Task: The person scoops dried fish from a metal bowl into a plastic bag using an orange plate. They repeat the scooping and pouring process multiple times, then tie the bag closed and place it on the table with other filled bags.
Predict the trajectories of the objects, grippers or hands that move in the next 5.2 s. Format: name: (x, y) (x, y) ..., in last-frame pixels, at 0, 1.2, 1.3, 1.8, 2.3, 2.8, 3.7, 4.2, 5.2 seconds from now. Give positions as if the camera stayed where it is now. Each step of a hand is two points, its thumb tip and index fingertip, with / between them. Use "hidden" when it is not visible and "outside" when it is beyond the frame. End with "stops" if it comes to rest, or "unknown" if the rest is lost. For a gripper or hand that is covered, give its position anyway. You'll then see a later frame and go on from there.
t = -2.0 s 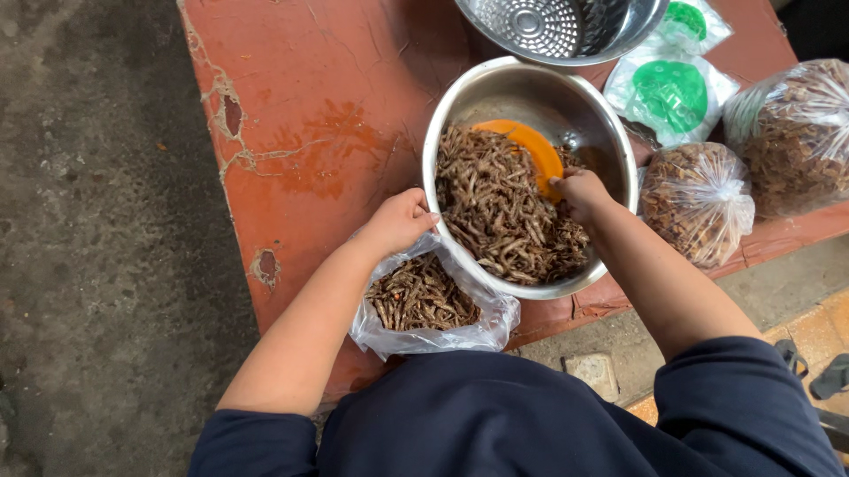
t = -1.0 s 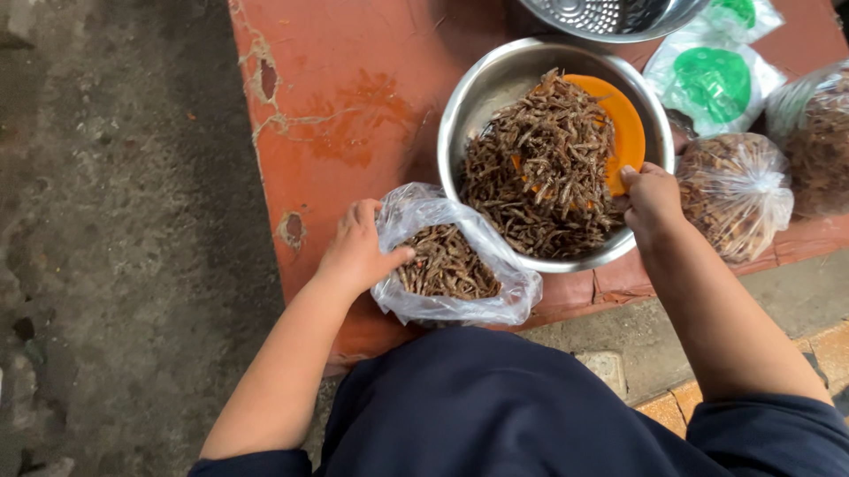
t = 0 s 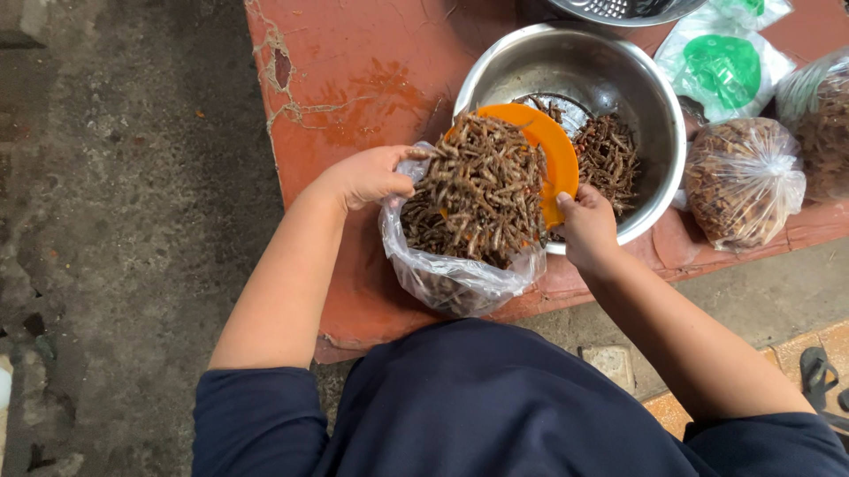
orange plastic plate: (508, 175) (510, 191) (509, 191) (503, 197) (495, 194) (496, 193) (490, 192) (488, 199) (482, 221)
left hand: (409, 190)/(436, 161) (408, 168)/(426, 169) (416, 163)/(431, 159) (438, 131)/(428, 115) (425, 168)/(409, 134) (433, 222)/(422, 198) (508, 300)/(517, 292) (504, 285)/(502, 276) (437, 135)/(429, 134)
right hand: (561, 193)/(555, 189) (562, 204)/(553, 197) (560, 204)/(552, 197) (556, 204)/(548, 199) (550, 199)/(542, 195) (546, 200)/(540, 196) (540, 208)/(535, 204) (536, 227)/(539, 220) (523, 245)/(512, 199)

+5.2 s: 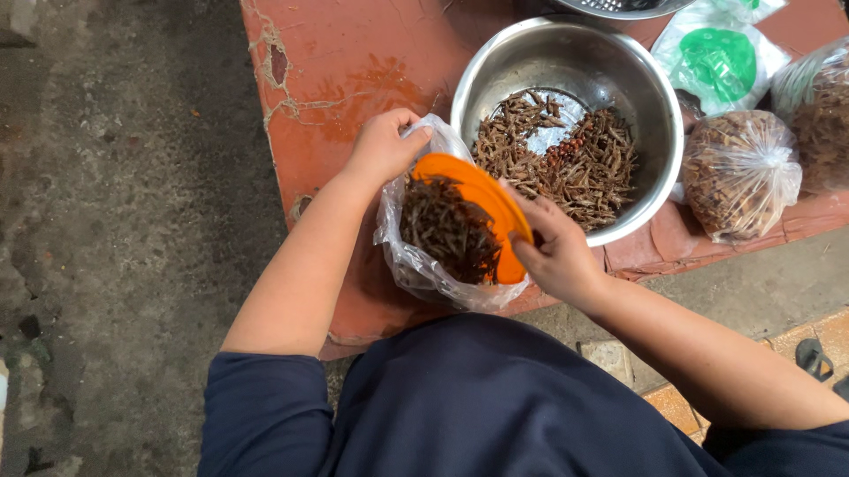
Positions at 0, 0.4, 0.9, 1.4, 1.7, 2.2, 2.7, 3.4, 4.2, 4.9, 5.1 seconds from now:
orange plastic plate: (475, 216) (489, 205) (617, 105) (498, 137) (569, 105) (595, 127) (596, 162) (583, 158) (537, 159) (522, 159) (521, 160)
steel mixing bowl: (566, 133) (566, 133) (566, 133) (566, 133) (566, 133) (543, 138) (541, 130) (548, 126) (552, 126) stops
open clear plastic bag of dried fish: (446, 231) (449, 226) (443, 238) (431, 243) (435, 232) stops
left hand: (428, 131)/(420, 132) (426, 136)/(425, 137) (396, 155)/(396, 158) (371, 168)/(375, 168) (380, 131)/(372, 122) (427, 151)/(419, 138) (428, 158)/(422, 153) (434, 161)/(431, 150) (444, 154)/(441, 147) (450, 154)/(448, 146) (451, 154)/(448, 147)
right hand: (516, 239)/(504, 193) (534, 234)/(513, 194) (661, 125)/(663, 112) (522, 149)/(506, 139) (608, 115)/(584, 97) (624, 105)/(611, 85) (620, 125)/(616, 126) (625, 150)/(625, 136) (576, 159)/(572, 156) (563, 164)/(559, 161) (560, 162)/(557, 159)

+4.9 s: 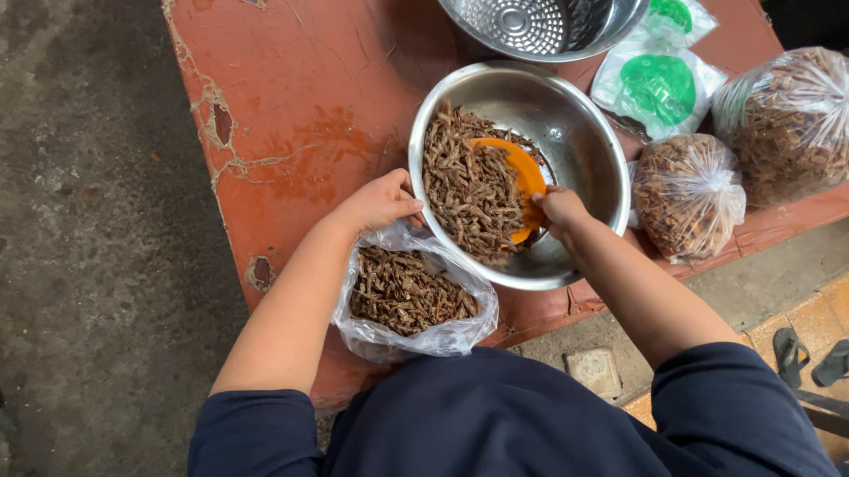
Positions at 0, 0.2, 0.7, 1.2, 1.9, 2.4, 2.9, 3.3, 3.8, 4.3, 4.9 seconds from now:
orange plastic plate: (496, 191) (495, 192) (512, 185) (524, 174) (497, 173) (447, 204) (456, 225) (455, 228) (450, 231) (453, 226) (451, 222)
open clear plastic bag of dried fish: (411, 293) (411, 293) (411, 293) (411, 293) (412, 283) (417, 284) (411, 285) (415, 277) (410, 286) (407, 274) (407, 269)
left hand: (421, 204)/(418, 195) (421, 204)/(417, 196) (410, 207)/(406, 196) (378, 207)/(352, 189) (355, 254)/(338, 221) (348, 210)/(344, 186) (349, 210)/(369, 197) (370, 160)/(371, 151) (376, 184)/(384, 154) (467, 341)/(461, 323) (476, 347)/(476, 321)
right hand: (537, 193)/(533, 190) (535, 193)/(531, 188) (557, 189)/(553, 188) (571, 183)/(565, 180) (557, 176)/(547, 171) (506, 200)/(498, 197) (511, 211)/(501, 207) (510, 212)/(500, 209) (503, 211)/(495, 210) (502, 209)/(493, 202) (500, 207)/(492, 201)

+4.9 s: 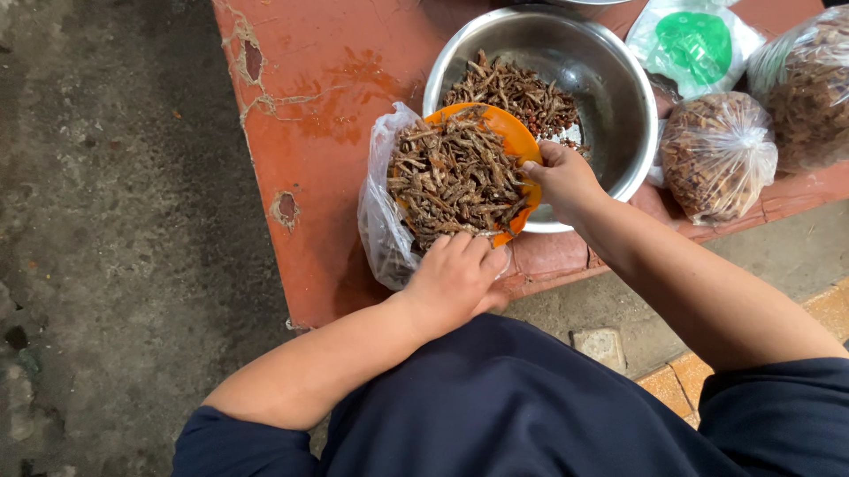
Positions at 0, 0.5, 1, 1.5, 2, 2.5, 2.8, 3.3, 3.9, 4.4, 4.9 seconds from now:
orange plastic plate: (471, 175) (469, 176) (470, 175) (473, 182) (465, 182) (466, 181) (467, 181) (483, 166) (500, 147) (605, 62) (494, 101)
open clear plastic bag of dried fish: (427, 209) (427, 213) (438, 226) (440, 221) (434, 220) (436, 217) (434, 213) (437, 212) (430, 208) (427, 219) (426, 226)
left hand: (492, 286)/(494, 260) (506, 268)/(514, 254) (414, 125)/(390, 112) (398, 113)/(399, 122) (401, 111)/(409, 113) (397, 108)/(405, 108) (398, 103)/(406, 102) (399, 100)/(409, 98) (389, 103)/(401, 99) (359, 139)/(373, 140) (347, 131)/(364, 147)
right hand: (522, 161)/(514, 156) (523, 162)/(513, 154) (523, 163)/(517, 161) (523, 167)/(514, 157) (512, 160)/(504, 146) (513, 165)/(507, 146) (509, 169)/(498, 134) (522, 180)/(511, 118) (546, 171)/(540, 113) (646, 59)/(652, 32) (508, 124)/(491, 114)

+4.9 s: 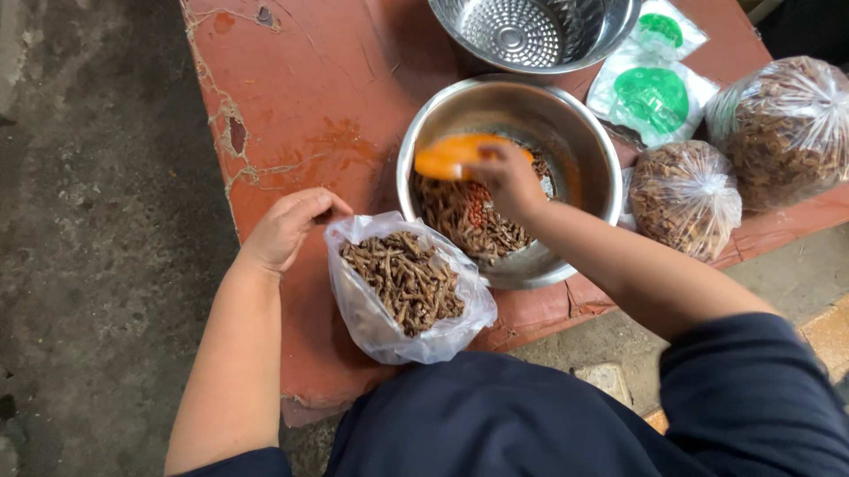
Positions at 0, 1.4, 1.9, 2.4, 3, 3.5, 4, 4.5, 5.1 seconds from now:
orange plastic plate: (467, 156) (491, 179) (488, 170) (486, 168) (525, 169) (483, 222) (448, 283) (437, 281) (417, 273)
steel mixing bowl: (509, 182) (502, 151) (507, 148) (505, 146) (497, 207) stops
left hand: (324, 201)/(342, 214) (402, 202)/(401, 202) (414, 197)/(414, 195) (415, 195)/(415, 196) (354, 163)/(367, 172) (366, 214)/(359, 214) (368, 183)/(386, 177) (388, 199)/(401, 180) (375, 204)/(371, 177)
right hand: (482, 176)/(464, 168) (532, 167)/(538, 154) (526, 175)/(526, 171) (527, 174)/(527, 170) (578, 169)/(574, 164) (561, 198)/(554, 194) (528, 238)/(519, 230) (507, 216)/(509, 205) (472, 202)/(476, 194)

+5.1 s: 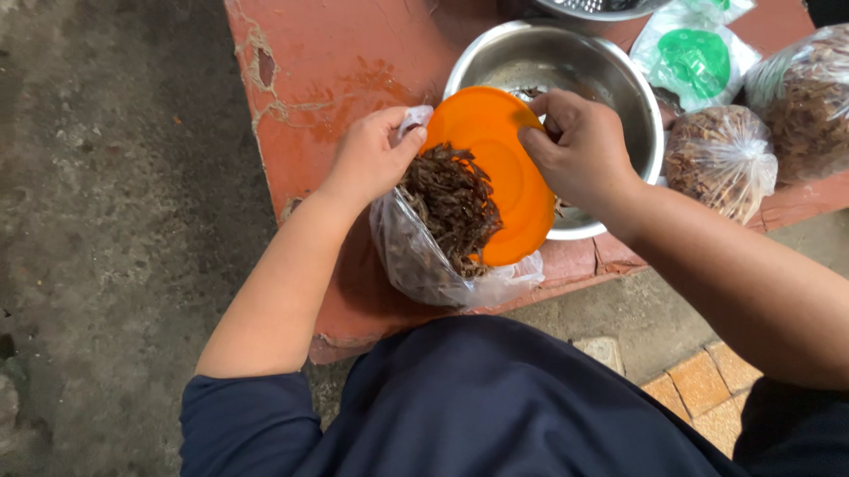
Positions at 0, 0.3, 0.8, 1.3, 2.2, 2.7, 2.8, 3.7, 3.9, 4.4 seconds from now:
orange plastic plate: (488, 176) (494, 174) (513, 167) (589, 97) (600, 147) (602, 116) stops
open clear plastic bag of dried fish: (444, 223) (437, 213) (435, 211) (437, 215) (417, 228) (431, 234) (447, 240) (504, 237) (471, 222) (444, 226)
left hand: (423, 131)/(418, 105) (504, 301)/(487, 271) (486, 289)/(484, 284) (463, 258)/(455, 257) (397, 153)/(374, 138) (412, 134)/(413, 142) (422, 143)/(424, 150) (500, 157)/(504, 159) (436, 107)/(445, 109) (426, 118)/(420, 115)
right hand: (525, 131)/(528, 124) (529, 132)/(532, 126) (547, 136)/(552, 125) (665, 76)/(673, 59) (643, 154)/(663, 147) (486, 296)/(477, 281) (527, 294)/(513, 274) (638, 223)/(657, 241) (598, 249)/(603, 256) (593, 239)/(587, 208)

